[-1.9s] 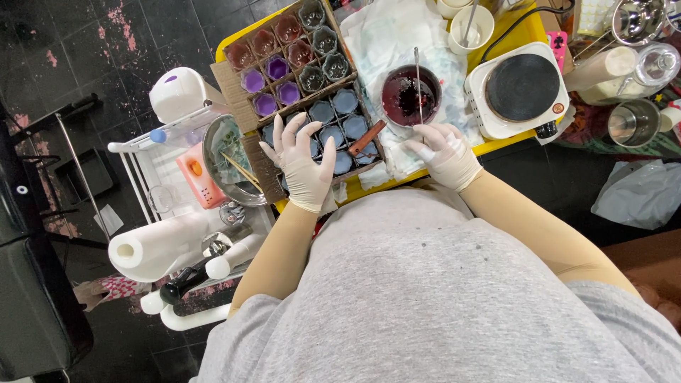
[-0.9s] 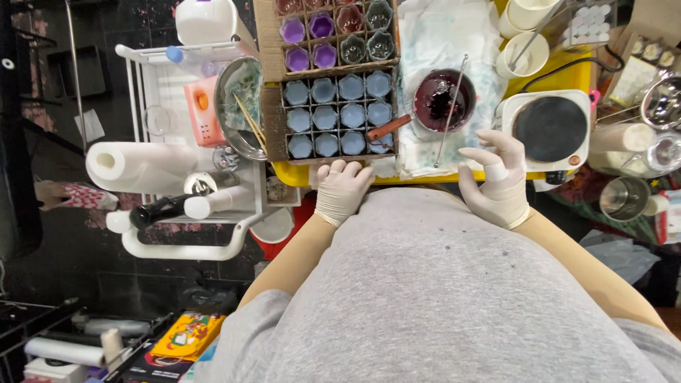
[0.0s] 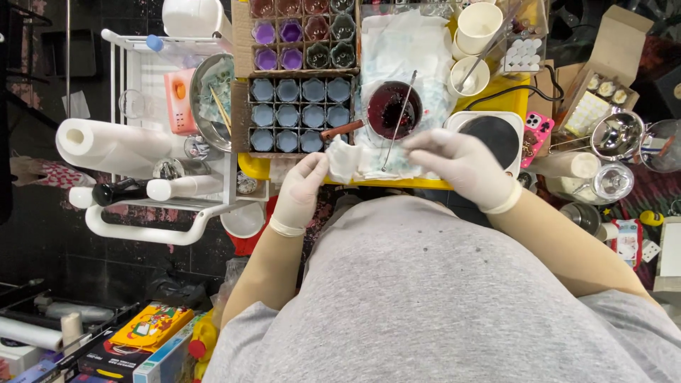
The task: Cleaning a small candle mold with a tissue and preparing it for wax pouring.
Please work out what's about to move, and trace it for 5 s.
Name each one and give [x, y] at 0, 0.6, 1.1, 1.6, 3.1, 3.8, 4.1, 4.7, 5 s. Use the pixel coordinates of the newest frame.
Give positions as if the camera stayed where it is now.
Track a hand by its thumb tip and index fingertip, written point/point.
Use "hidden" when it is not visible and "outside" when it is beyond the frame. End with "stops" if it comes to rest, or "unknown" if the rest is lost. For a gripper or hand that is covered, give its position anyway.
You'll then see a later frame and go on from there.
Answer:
white paper cup: [479, 24] [479, 24] [446, 14] [456, 1] [498, 90] [505, 41] [489, 26] [442, 49] [441, 58]
white tissue sheet: hidden hidden hidden hidden [458, 16] [446, 2] [419, 69] [411, 107] [411, 118]
left hand: [326, 158]/[337, 159] [352, 169]/[347, 164] [325, 176]/[317, 154] [319, 169]/[310, 154] [444, 13]/[445, 14] outside [400, 56]/[404, 54] [381, 88]/[396, 89] [385, 89]/[400, 94]
right hand: [416, 156]/[405, 149] [404, 147]/[403, 135] [445, 41]/[455, 24] [467, 32]/[466, 31] [502, 118]/[504, 112] [502, 75]/[509, 67] [479, 80]/[469, 66] [419, 105]/[428, 95] [422, 116]/[433, 102]

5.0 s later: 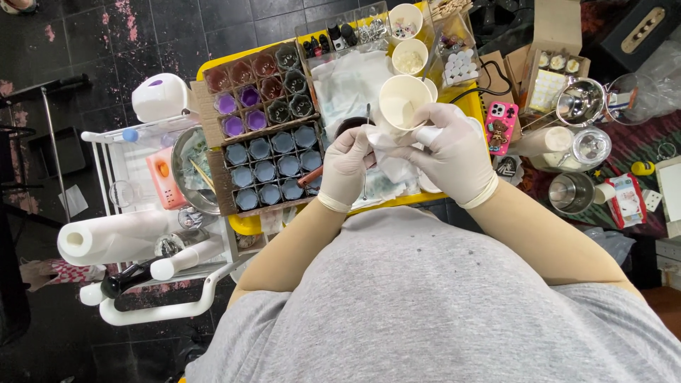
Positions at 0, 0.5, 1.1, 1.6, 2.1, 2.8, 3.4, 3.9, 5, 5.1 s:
white paper cup: [403, 103] [397, 103] [415, 89] [420, 88] [411, 98] [435, 76] [486, 54] [492, 72] [417, 43] [417, 42]
white tissue sheet: [390, 154] [385, 159] [397, 142] [393, 149] [390, 156] [406, 153] [396, 78] hidden [334, 123] [333, 131]
left hand: [360, 132]/[375, 132] [366, 130]/[379, 129] [386, 146]/[376, 112] [373, 133]/[387, 122] [378, 139]/[383, 142] [403, 150]/[412, 130] [386, 75]/[391, 54] [403, 74]/[404, 74] [323, 111]/[333, 101] [318, 125]/[332, 105]
right hand: [399, 153]/[406, 139] [392, 151]/[393, 138] [409, 135]/[417, 126] [418, 129]/[419, 123] [408, 147]/[411, 131] [433, 120]/[436, 109] [465, 114]/[469, 96] [477, 120]/[480, 105] [415, 87]/[413, 77] [415, 85]/[414, 77]

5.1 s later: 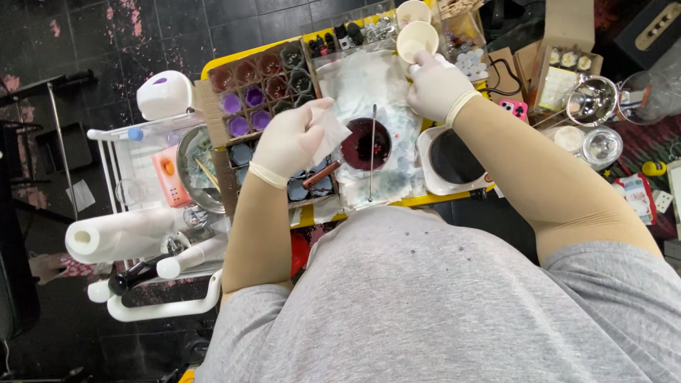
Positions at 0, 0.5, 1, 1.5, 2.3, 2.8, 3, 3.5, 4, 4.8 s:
white paper cup: [417, 43] [415, 50] [418, 60] stops
white tissue sheet: [330, 134] [330, 150] [353, 148] [376, 199] [398, 225] [410, 218] [402, 196] [380, 170] [415, 184] [412, 171]
small glass mold with blue wax: [301, 141] [301, 141] [301, 141] [301, 141] [312, 143] [319, 144] [333, 169] [359, 184] [395, 198] [384, 188]
left hand: [315, 129]/[330, 108] [315, 149]/[332, 121] [336, 141]/[339, 114] [346, 177]/[352, 172] [325, 146]/[305, 138] [327, 153]/[309, 135] [335, 182]/[330, 152] [381, 196]/[374, 162] [405, 214]/[395, 175] [384, 205]/[376, 169]
right hand: [415, 87]/[414, 78] [408, 89]/[416, 85] [376, 153]/[369, 148] [390, 181]/[378, 173] [410, 205]/[404, 199] [422, 196]/[415, 193] [418, 180]/[412, 170] [402, 203]/[386, 162] [422, 154]/[389, 161] [426, 142]/[402, 150]

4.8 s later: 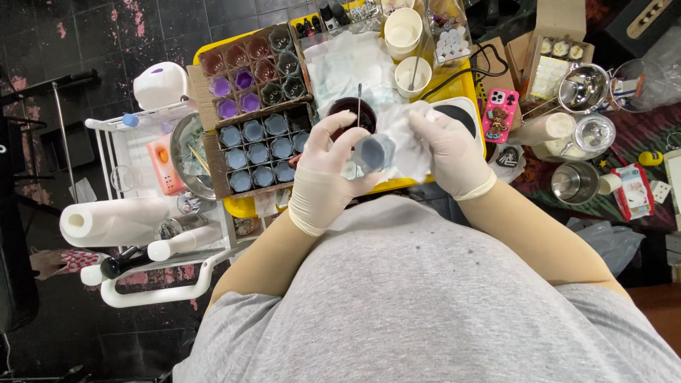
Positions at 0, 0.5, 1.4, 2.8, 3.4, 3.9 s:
white tissue sheet: [404, 140] [414, 144] [373, 145] [427, 144] [432, 124] [420, 129]
small glass mold with blue wax: [373, 153] [370, 145] [359, 155] [384, 149] [381, 130] [394, 124]
left hand: [375, 174]/[365, 134] [376, 164]/[359, 123] [384, 172]/[376, 139] [405, 171]/[382, 133] [388, 155]/[379, 90] [404, 151]/[388, 100]
right hand: [418, 109]/[394, 119] [403, 157]/[401, 145] [388, 174]/[369, 129] [456, 109]/[416, 114] [443, 124]/[420, 96] [444, 122]/[412, 95]

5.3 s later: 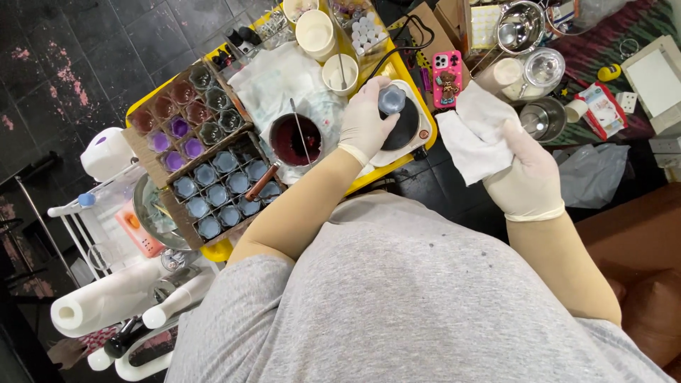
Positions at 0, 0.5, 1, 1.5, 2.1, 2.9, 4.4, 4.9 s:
white tissue sheet: [476, 132] [441, 131] [368, 161] [357, 161] [369, 163] [352, 164] [356, 183] [356, 180]
left hand: [396, 115]/[388, 82] [386, 113]/[376, 101] [356, 174]/[358, 155] [339, 170]/[338, 162] [295, 138]/[296, 137] [315, 149]/[309, 140] [342, 175]/[335, 164] [334, 174]/[340, 178]
right hand: [506, 126]/[480, 103] [471, 111]/[433, 96] [380, 138]/[351, 132] [373, 129]/[337, 134] [383, 141]/[355, 131] [362, 141]/[333, 139] [371, 139]/[334, 156] [372, 139]/[335, 156]

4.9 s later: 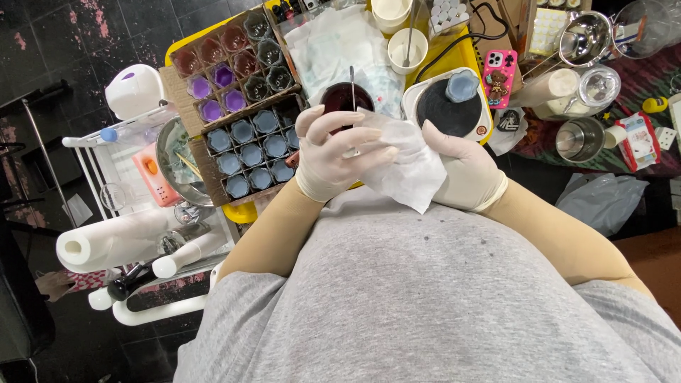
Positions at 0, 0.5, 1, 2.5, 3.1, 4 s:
white tissue sheet: [405, 162] [432, 134] [427, 146] [416, 156] [411, 154] [383, 161]
left hand: [383, 151]/[394, 155] [334, 115]/[335, 106] [339, 113]/[338, 110] [321, 100]/[322, 110] [318, 99]/[317, 99] [299, 146]/[274, 134]
right hand: [430, 122]/[386, 134] [472, 102]/[416, 95] [463, 115]/[414, 112] [446, 127]/[407, 128] [443, 128]/[404, 130] [399, 136]/[371, 134]

